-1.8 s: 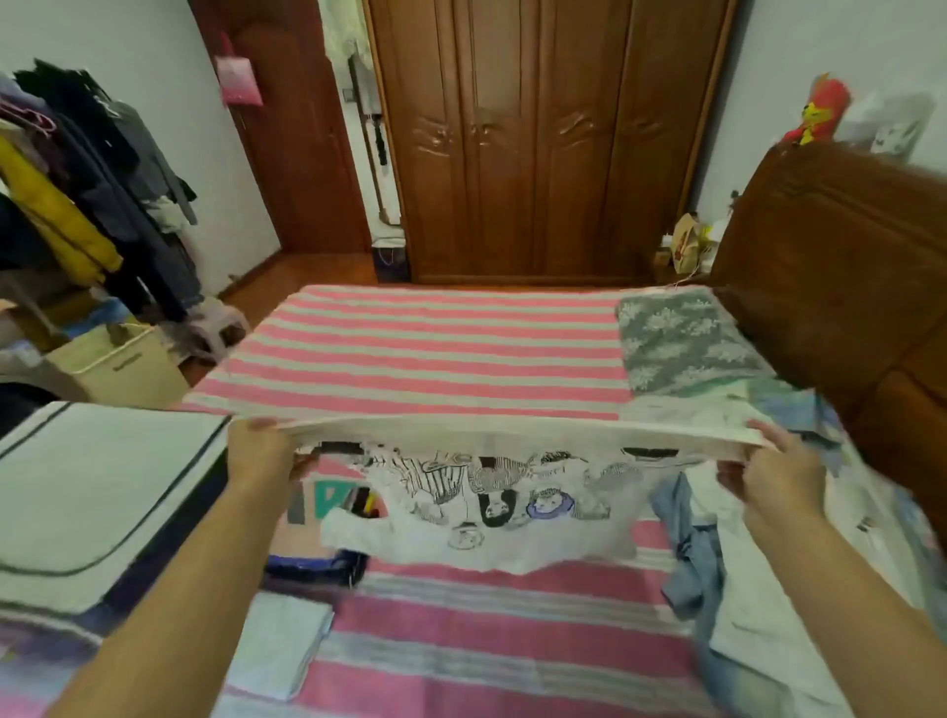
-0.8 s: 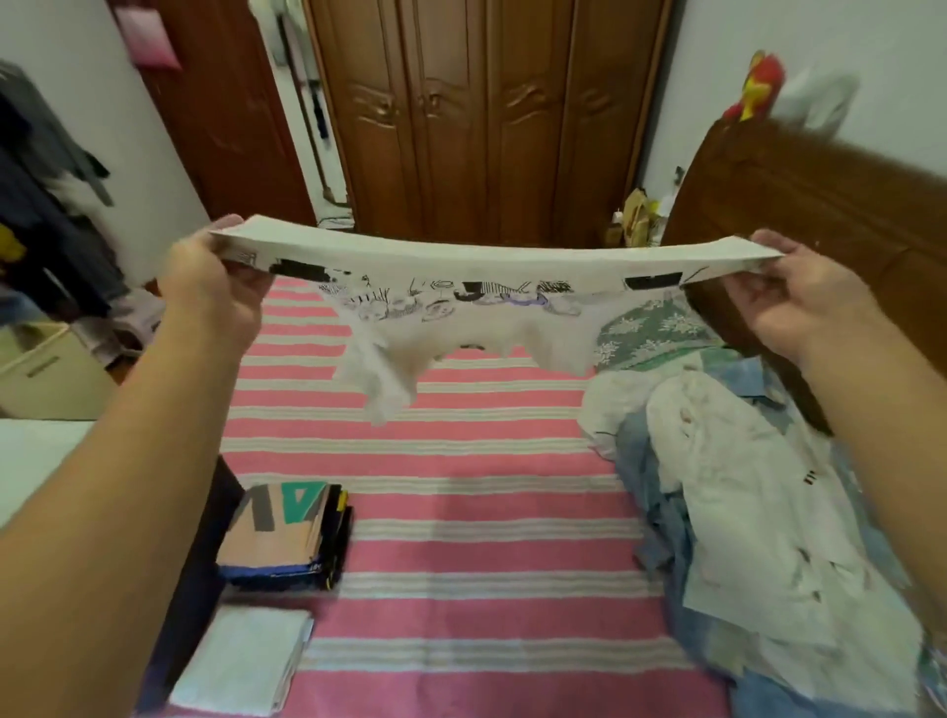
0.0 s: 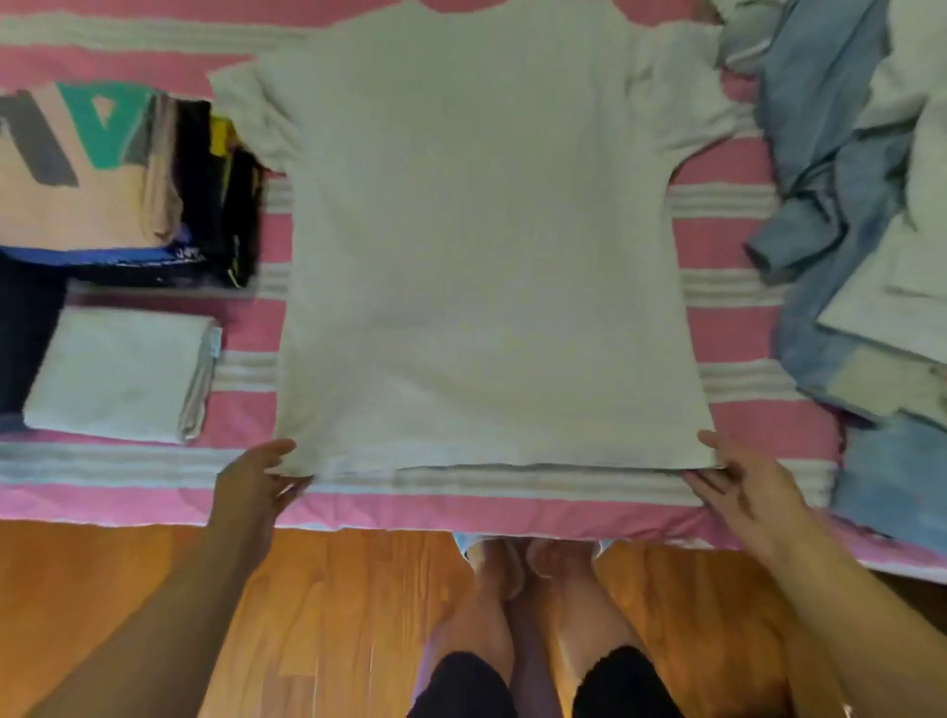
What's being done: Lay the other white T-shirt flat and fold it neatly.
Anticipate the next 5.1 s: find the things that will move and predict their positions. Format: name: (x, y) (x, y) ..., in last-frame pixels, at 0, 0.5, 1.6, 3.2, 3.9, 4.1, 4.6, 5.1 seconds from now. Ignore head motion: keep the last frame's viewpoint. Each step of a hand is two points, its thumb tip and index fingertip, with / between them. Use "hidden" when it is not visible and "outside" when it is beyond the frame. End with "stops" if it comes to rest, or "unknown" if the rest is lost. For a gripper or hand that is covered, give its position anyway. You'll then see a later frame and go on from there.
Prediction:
white T-shirt with cartoon faces print: (481, 237) (479, 257) hidden hidden hidden hidden (504, 132) (471, 267)
left hand: (287, 462)/(296, 449) (245, 499)/(249, 479) unknown
right hand: (710, 460)/(698, 442) (742, 474)/(735, 447) unknown

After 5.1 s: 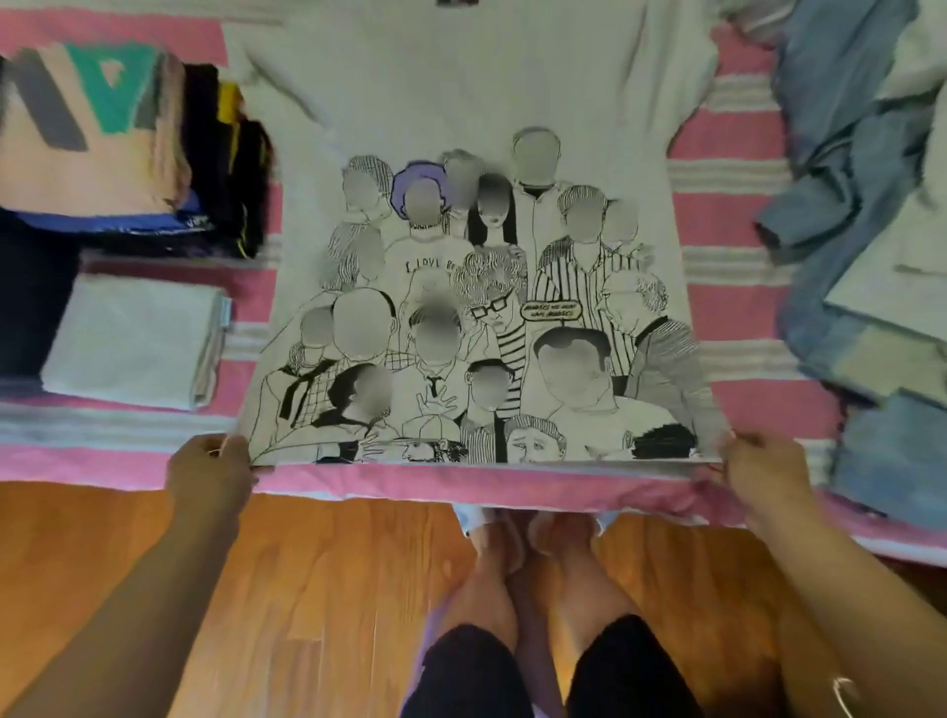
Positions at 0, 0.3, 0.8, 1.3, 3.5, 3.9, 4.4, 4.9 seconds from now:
white T-shirt with cartoon faces print: (476, 237) (472, 234) (475, 217) (485, 167) (413, 215) (417, 218) (420, 199) (414, 204)
left hand: (235, 441)/(242, 449) (264, 472)/(245, 470) (530, 211)/(528, 172) (614, 144)/(606, 103) (397, 18)/(397, 15) (423, 52)/(402, 45) (445, 24)/(447, 7) (498, 16)/(493, 11)
right hand: (727, 446)/(715, 441) (687, 450)/(696, 462) (716, 74)/(723, 87) (745, 82)/(762, 87) (489, 374)/(495, 367) (522, 248)/(534, 243) (518, 237)/(526, 240) (512, 133)/(517, 140)

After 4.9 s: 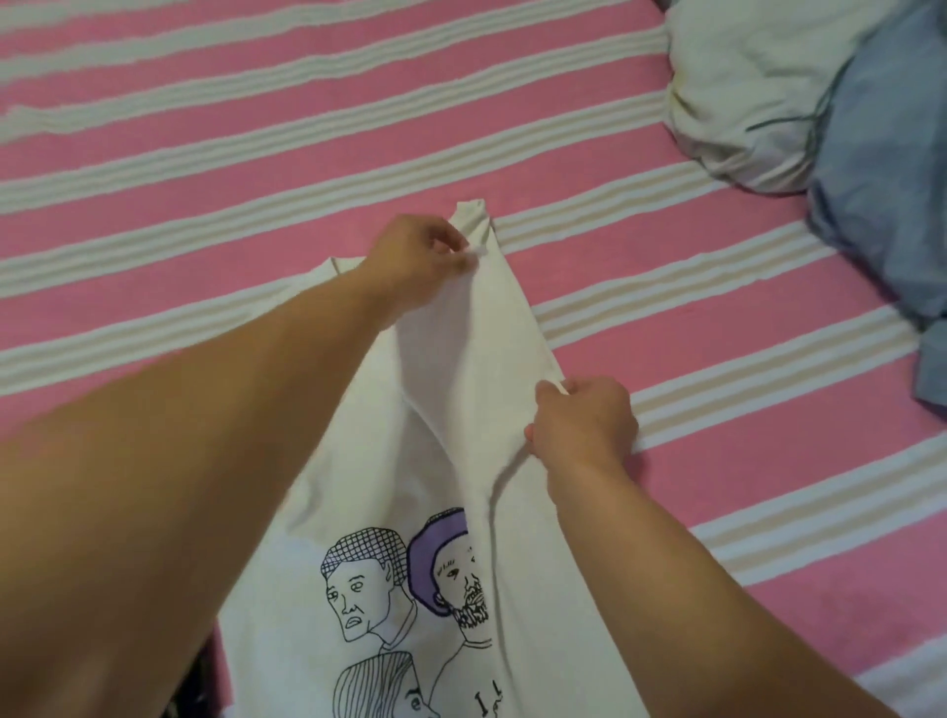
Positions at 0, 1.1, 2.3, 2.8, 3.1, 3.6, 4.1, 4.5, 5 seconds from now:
white T-shirt with cartoon faces print: (444, 533) (415, 581) outside (555, 629) (561, 575) (550, 540) (532, 478) (505, 458) (525, 457)
left hand: (474, 260)/(466, 257) outside/(314, 656) outside outside outside outside (454, 388)/(429, 341) (435, 288)/(406, 252) (451, 315)/(408, 297)
right hand: (544, 386)/(550, 388) (119, 412)/(118, 404) (206, 399)/(259, 366) (593, 283)/(583, 273) (589, 300)/(598, 303) (612, 285)/(604, 300) (675, 328)/(661, 306) (653, 286)/(638, 304) (631, 303)/(621, 293)

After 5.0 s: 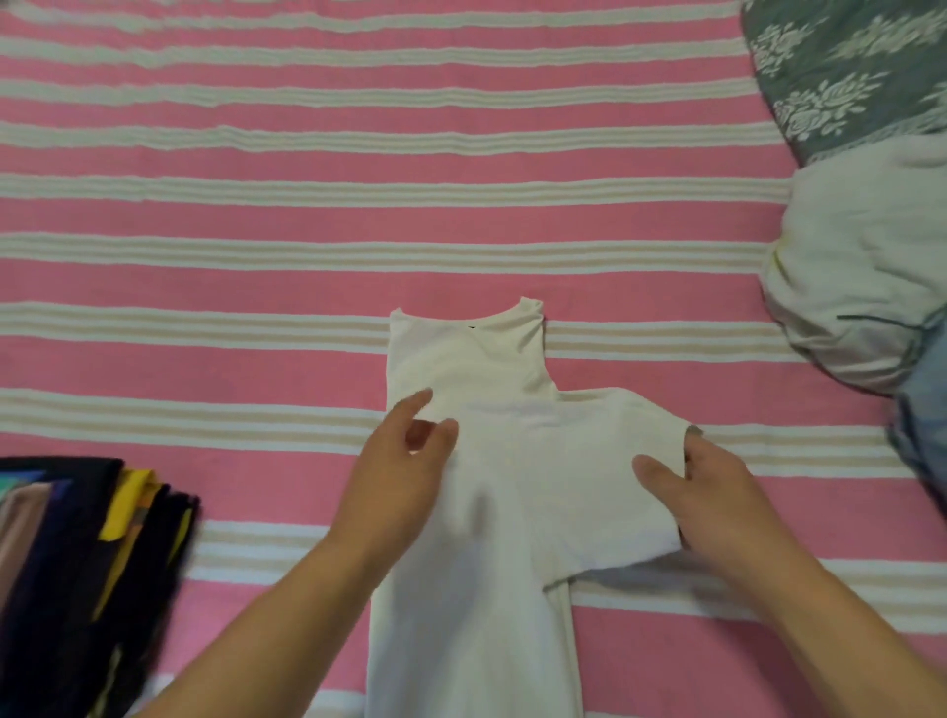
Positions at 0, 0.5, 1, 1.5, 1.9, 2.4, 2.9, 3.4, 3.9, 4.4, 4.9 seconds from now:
white T-shirt with cartoon faces print: (473, 570) (452, 561) (465, 547) outside outside outside outside outside outside outside outside
left hand: (454, 411)/(430, 377) (434, 459)/(438, 445) (413, 350)/(401, 364) (382, 637)/(402, 571) (468, 566)/(474, 493) outside outside outside outside outside outside
right hand: (636, 456)/(630, 443) (529, 458)/(523, 455) (507, 365)/(517, 348) (585, 612)/(537, 605) (481, 554)/(484, 483) outside outside outside outside outside outside

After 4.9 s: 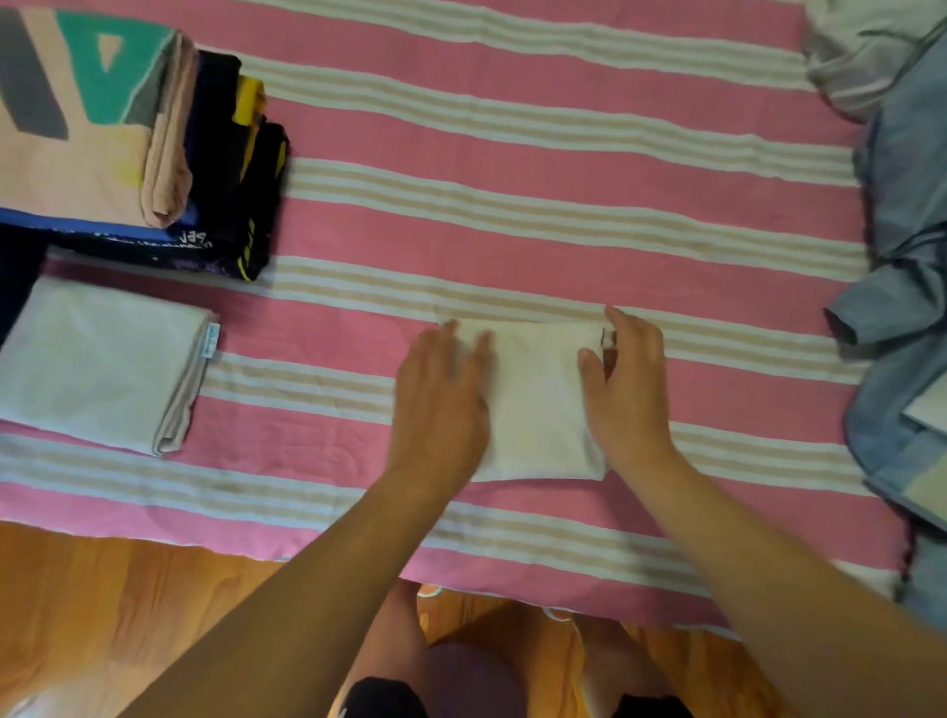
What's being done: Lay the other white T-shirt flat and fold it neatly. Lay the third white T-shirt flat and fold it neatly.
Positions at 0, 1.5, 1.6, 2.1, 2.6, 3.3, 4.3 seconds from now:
white T-shirt with cartoon faces print: (530, 400) (56, 338) (52, 339) (74, 347) stops
white T-shirt with small black lettering: (929, 407) (929, 407) (929, 407) (929, 407) outside hidden hidden
left hand: (470, 385)/(477, 327) (160, 358)/(137, 310) (165, 355)/(130, 303) (654, 479)/(632, 445) outside unknown
right hand: (589, 350)/(610, 306) (294, 407)/(284, 390) (360, 419)/(360, 398) outside outside unknown

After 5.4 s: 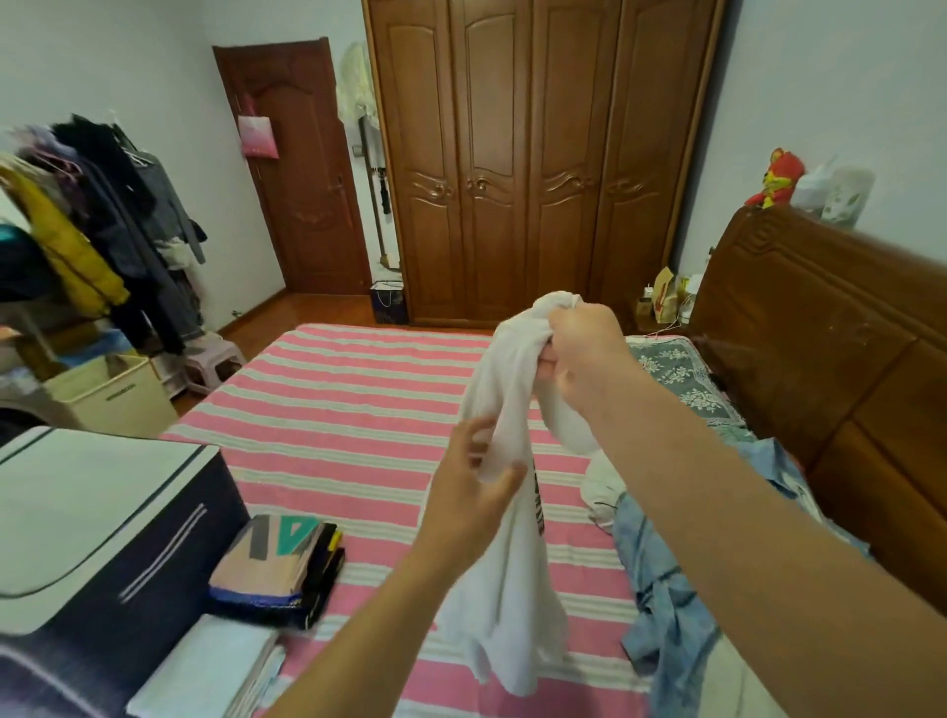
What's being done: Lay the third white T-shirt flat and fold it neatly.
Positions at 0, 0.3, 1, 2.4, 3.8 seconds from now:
white T-shirt with small black lettering: (511, 511) (503, 529) (482, 614) (583, 575) (541, 512)
left hand: (529, 457)/(503, 418) (436, 598)/(437, 598) (496, 439)/(499, 448) (564, 400)/(548, 416) (393, 410)/(411, 422)

